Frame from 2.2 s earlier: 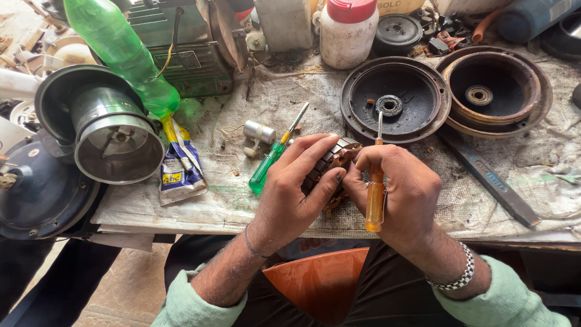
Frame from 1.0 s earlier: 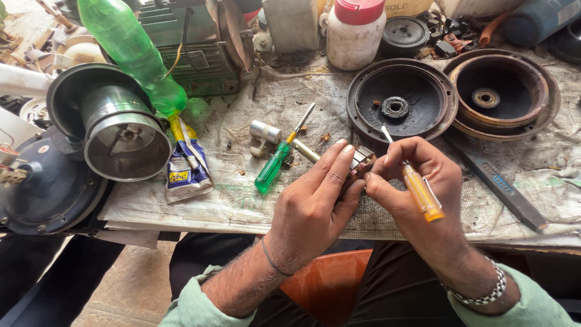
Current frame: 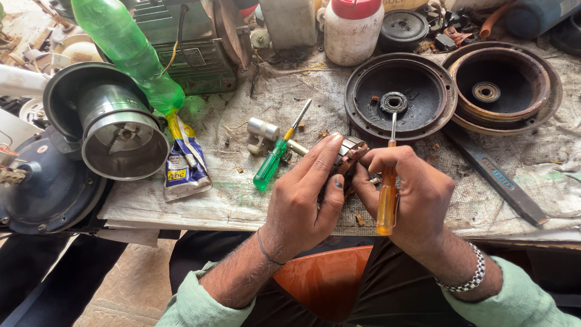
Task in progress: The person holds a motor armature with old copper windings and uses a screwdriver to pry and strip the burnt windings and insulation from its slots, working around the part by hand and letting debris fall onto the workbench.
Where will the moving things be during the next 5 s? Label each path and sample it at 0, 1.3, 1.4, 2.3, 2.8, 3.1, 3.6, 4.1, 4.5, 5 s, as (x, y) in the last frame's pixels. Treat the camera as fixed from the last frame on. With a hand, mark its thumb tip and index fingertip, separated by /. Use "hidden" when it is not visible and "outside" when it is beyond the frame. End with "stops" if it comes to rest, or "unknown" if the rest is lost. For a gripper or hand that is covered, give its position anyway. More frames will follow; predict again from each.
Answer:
orange-handled screwdriver: (389, 188) (387, 194) (388, 195) (389, 194) (444, 167) (449, 158) (414, 175) (396, 180) (391, 189) (399, 180)
left hand: (335, 176)/(336, 137) (328, 173)/(337, 132) (329, 175)/(337, 132) (338, 179)/(345, 135) (321, 175)/(340, 138) (312, 171)/(334, 134) (322, 179)/(334, 131) (325, 184)/(337, 131) stops
right hand: (354, 168)/(375, 164) (350, 171)/(375, 168) (350, 174)/(376, 170) (354, 174)/(374, 165) (403, 153)/(425, 143) (417, 152)/(433, 135) (372, 171)/(396, 150) (359, 169)/(385, 157) (366, 168)/(381, 168) (369, 166)/(388, 157)

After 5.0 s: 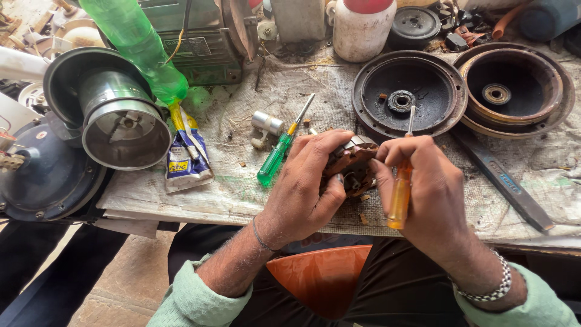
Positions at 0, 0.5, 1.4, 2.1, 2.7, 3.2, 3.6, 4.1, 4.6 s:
orange-handled screwdriver: (403, 180) (391, 189) (411, 183) (406, 184) (400, 187) stops
left hand: (332, 182)/(344, 133) (333, 183)/(344, 133) (320, 180)/(332, 134) (352, 182)/(355, 169) (349, 179)/(350, 160) (350, 180)/(355, 161) (352, 179)/(354, 160) (323, 165)/(320, 159) (348, 180)/(345, 173)
right hand: (373, 165)/(394, 157) (367, 169)/(391, 169) (376, 172)/(405, 160) (365, 192)/(398, 165) (361, 191)/(396, 169) stops

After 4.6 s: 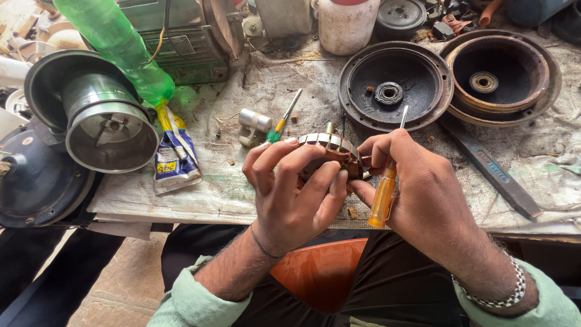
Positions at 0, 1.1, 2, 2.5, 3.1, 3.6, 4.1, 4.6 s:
left hand: (338, 175)/(334, 167) (335, 175)/(326, 168) (340, 181)/(333, 171) (341, 177)/(343, 162) (329, 165)/(329, 142) (336, 164)/(333, 148) (337, 176)/(344, 161) (333, 176)/(338, 162)
right hand: (351, 189)/(383, 164) (350, 188)/(379, 164) (350, 191)/(378, 166) (352, 191)/(379, 165) (351, 182)/(377, 162) (350, 172)/(380, 162) (359, 172)/(388, 161) (358, 166)/(389, 160)

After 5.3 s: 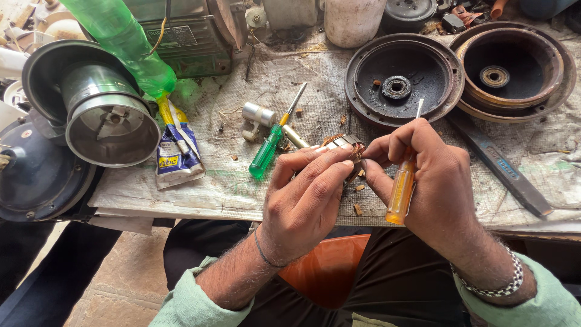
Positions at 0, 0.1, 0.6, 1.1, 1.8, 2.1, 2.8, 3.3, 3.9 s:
motor armature with copper windings: (342, 157) (343, 157) (344, 158) (336, 164) (334, 158) (334, 159) (337, 162) (336, 165) (327, 163)
orange-handled screwdriver: (405, 176) (403, 176) (392, 181) (405, 171) (400, 177) (395, 183) (395, 181) (393, 179) (385, 178)
left hand: (341, 174)/(349, 161) (340, 174)/(348, 163) (342, 173)/(348, 161) (325, 160)/(329, 141) (342, 176)/(341, 165) (341, 179)/(340, 165) (339, 173)/(341, 138) (334, 161)/(343, 134) (323, 157)/(325, 131)
right hand: (366, 164)/(397, 156) (365, 164)/(395, 157) (359, 165)/(387, 160) (364, 164)/(395, 151) (354, 183)/(387, 159) (354, 185)/(384, 163) (357, 186)/(384, 162) (359, 178)/(384, 158) (354, 181)/(379, 162)

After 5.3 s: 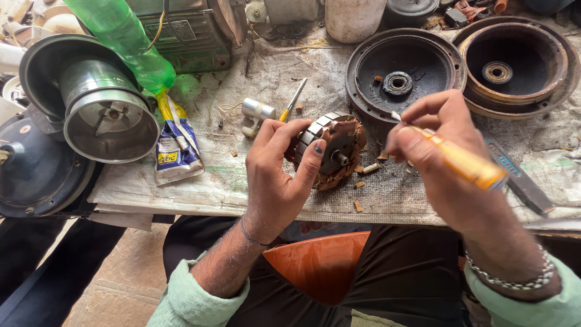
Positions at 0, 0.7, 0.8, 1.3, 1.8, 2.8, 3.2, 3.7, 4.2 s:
orange-handled screwdriver: (451, 153) (408, 149) (407, 146) (404, 137) (403, 140) (401, 140) (399, 141) (413, 133) (403, 147)
left hand: (320, 143)/(309, 124) (320, 146)/(310, 124) (322, 146)/(311, 123) (334, 162)/(320, 131) (336, 163)/(322, 131) (321, 149)/(311, 119) (320, 149)/(312, 119) (321, 147)/(312, 119) (361, 188)/(361, 170)
right hand: (401, 130)/(409, 119) (369, 160)/(373, 150) (368, 162)/(372, 151) (370, 157)/(374, 155) (372, 164)/(371, 159) (366, 160)/(366, 154) (365, 161)/(363, 153) (376, 151)/(377, 147) (369, 165)/(367, 157)

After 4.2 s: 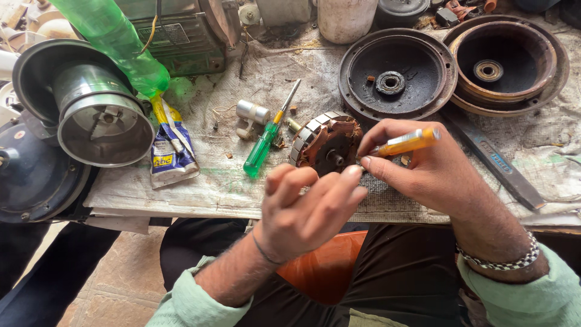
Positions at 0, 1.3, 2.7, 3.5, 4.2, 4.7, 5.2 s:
motor armature with copper windings: (327, 147) (324, 150) (326, 149) (335, 158) (333, 156) (334, 157) (328, 150)
left hand: (356, 188)/(355, 169) (318, 164)/(283, 122) (320, 155)/(304, 127) (340, 177)/(319, 141) (336, 173)/(316, 136) (340, 175)/(319, 137) (325, 161)/(312, 127)
right hand: (364, 165)/(362, 156) (363, 182)/(350, 162) (350, 170)/(360, 160) (360, 166)/(363, 161) (357, 170)/(361, 159) (353, 177)/(366, 165) (342, 171)/(362, 164)

